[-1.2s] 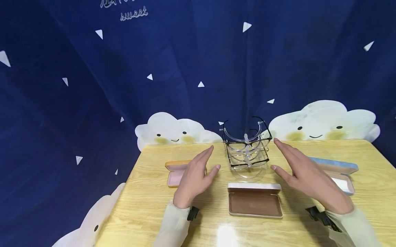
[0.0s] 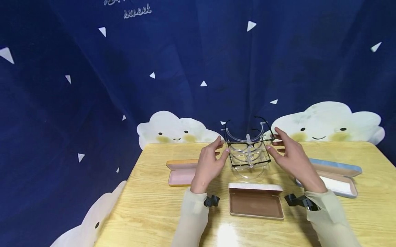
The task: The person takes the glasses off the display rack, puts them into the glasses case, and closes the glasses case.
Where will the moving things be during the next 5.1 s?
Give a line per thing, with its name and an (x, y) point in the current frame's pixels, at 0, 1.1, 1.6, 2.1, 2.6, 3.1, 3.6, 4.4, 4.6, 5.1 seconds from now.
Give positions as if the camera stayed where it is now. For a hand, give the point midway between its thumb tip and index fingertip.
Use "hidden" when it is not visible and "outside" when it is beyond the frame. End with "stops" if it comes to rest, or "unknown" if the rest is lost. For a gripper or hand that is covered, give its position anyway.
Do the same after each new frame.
black-framed glasses: (249, 143) (250, 143) (252, 142) (250, 147) (255, 151) stops
left hand: (225, 141) (231, 142) (230, 141) (226, 144) (231, 147) stops
right hand: (271, 136) (271, 137) (276, 134) (276, 140) (281, 146) (279, 149) (279, 152) stops

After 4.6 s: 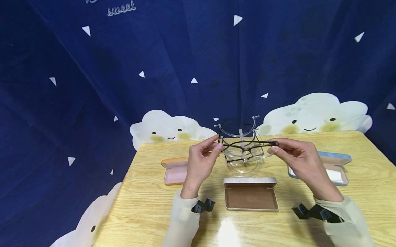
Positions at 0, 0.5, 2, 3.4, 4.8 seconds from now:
black-framed glasses: (247, 148) (247, 148) (247, 149) (245, 151) (247, 165)
left hand: (223, 140) (223, 141) (227, 145) (225, 147) (227, 164)
right hand: (272, 147) (271, 147) (271, 145) (269, 146) (269, 157)

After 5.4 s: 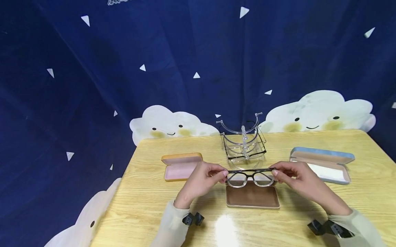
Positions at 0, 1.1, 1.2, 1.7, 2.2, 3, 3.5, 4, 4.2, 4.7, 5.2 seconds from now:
black-framed glasses: (250, 177) (251, 187) (251, 188) (251, 191) stops
left hand: (230, 173) (232, 186) (231, 187) (232, 188) (233, 192) (232, 187) stops
right hand: (272, 171) (271, 181) (271, 182) (271, 187) (271, 188) (272, 191) stops

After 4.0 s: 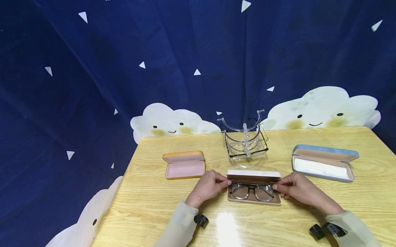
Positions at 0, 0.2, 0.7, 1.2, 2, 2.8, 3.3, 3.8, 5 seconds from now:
left hand: (232, 184) (233, 184) (232, 184) (231, 184) (230, 185) (229, 173) (231, 176) (231, 178) (231, 182)
right hand: (275, 190) (274, 190) (274, 189) (275, 190) (277, 186) (280, 178) (277, 178) (278, 180) (277, 182)

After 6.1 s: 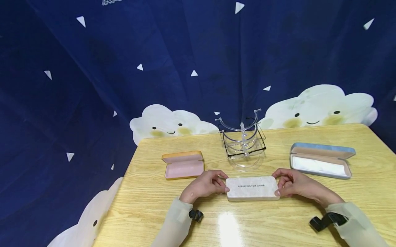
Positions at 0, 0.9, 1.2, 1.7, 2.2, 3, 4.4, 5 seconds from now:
left hand: (230, 185) (230, 185) (230, 181) (222, 162) (221, 151) (222, 143) (227, 142) (227, 141)
right hand: (276, 185) (276, 186) (276, 180) (279, 163) (277, 150) (272, 141) (266, 135) (266, 135)

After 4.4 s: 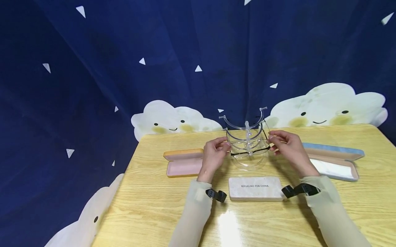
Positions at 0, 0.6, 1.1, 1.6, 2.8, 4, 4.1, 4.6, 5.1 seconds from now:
thin metal-framed glasses: (249, 143) (250, 144) (251, 151) (254, 160) stops
left hand: (231, 141) (231, 139) (231, 144) (233, 151) stops
right hand: (271, 134) (272, 135) (271, 138) (276, 149) (283, 150) (282, 150) (282, 150) (280, 152) (280, 154)

